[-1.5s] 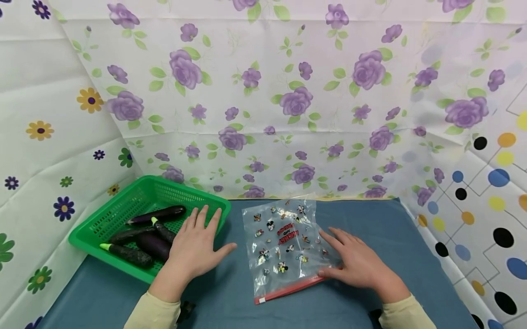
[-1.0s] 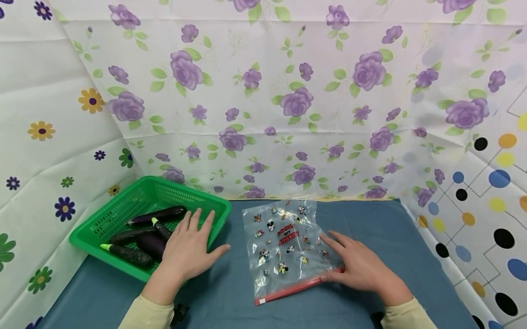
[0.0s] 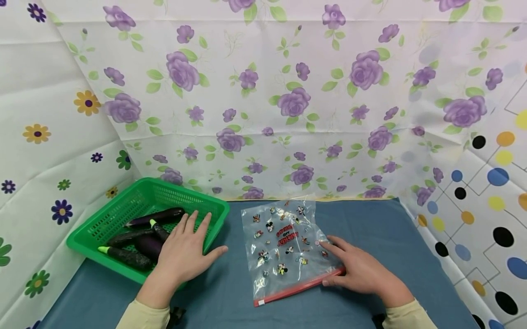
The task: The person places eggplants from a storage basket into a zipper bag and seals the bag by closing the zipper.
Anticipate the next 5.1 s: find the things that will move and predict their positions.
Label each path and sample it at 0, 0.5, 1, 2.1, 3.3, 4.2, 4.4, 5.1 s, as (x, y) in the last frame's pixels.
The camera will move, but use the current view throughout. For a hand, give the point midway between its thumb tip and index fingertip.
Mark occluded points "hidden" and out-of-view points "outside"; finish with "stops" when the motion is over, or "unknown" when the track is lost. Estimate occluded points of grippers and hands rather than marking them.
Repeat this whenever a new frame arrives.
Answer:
dark green cucumber-like vegetable: (164, 235) (164, 235) (164, 235) (164, 235) (164, 235) (180, 228) (180, 229) (180, 234)

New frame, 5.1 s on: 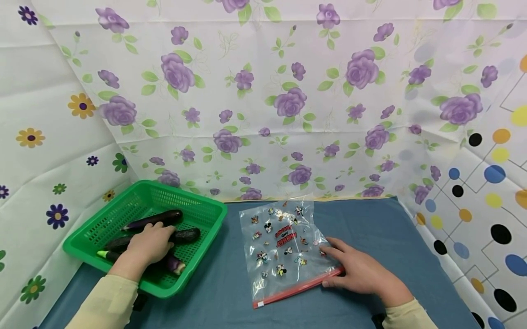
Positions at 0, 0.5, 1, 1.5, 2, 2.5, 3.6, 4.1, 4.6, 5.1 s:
dark green cucumber-like vegetable: (175, 238) (176, 237) (175, 233) (178, 228) (184, 225) (189, 221) (195, 219) (196, 219) (199, 218) (202, 218)
left hand: (175, 235) (176, 235) (177, 233) (180, 228) (186, 226) (192, 223) (197, 220) (198, 220) (201, 220) (203, 220)

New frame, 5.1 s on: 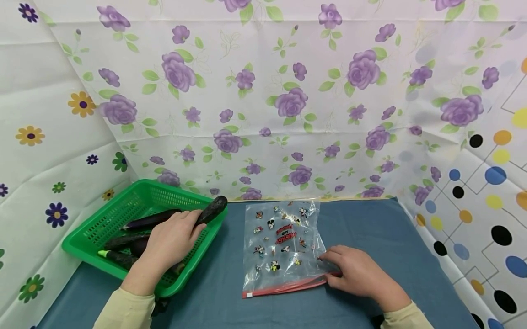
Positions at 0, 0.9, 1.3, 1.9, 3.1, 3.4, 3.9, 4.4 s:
dark green cucumber-like vegetable: (203, 218) (213, 220) (218, 221) (224, 225) (231, 230) (236, 234) (245, 242) (254, 251)
left hand: (203, 220) (214, 221) (219, 221) (225, 225) (233, 231) (237, 234) (246, 241) (255, 250)

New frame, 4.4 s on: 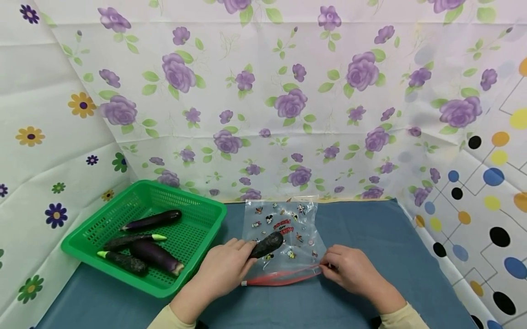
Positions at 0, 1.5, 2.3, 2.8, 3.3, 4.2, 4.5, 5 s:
dark green cucumber-like vegetable: (254, 251) (265, 271) (269, 275) (266, 278) (266, 278) (268, 283) (265, 280) (263, 277)
left hand: (254, 250) (265, 268) (268, 275) (267, 278) (266, 279) (267, 285) (263, 279) (260, 280)

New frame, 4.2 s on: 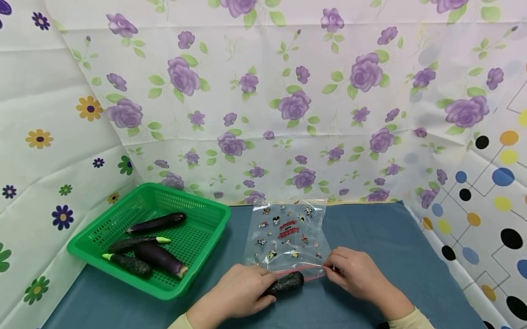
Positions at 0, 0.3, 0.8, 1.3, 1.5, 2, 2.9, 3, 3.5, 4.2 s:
dark green cucumber-like vegetable: (273, 286) (269, 283) (268, 280) (265, 277) (266, 277) (265, 278) (268, 278) (268, 279) (268, 277) (268, 272)
left hand: (272, 288) (268, 282) (265, 283) stops

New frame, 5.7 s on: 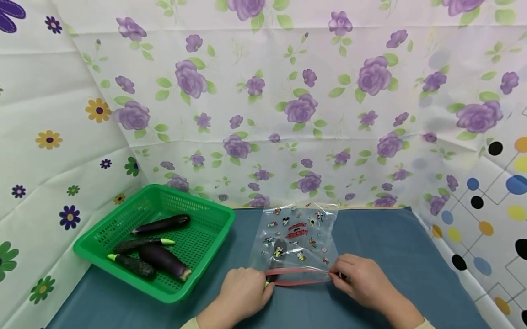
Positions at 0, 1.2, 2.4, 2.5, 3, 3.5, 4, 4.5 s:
dark green cucumber-like vegetable: (276, 263) (278, 258) (279, 251) stops

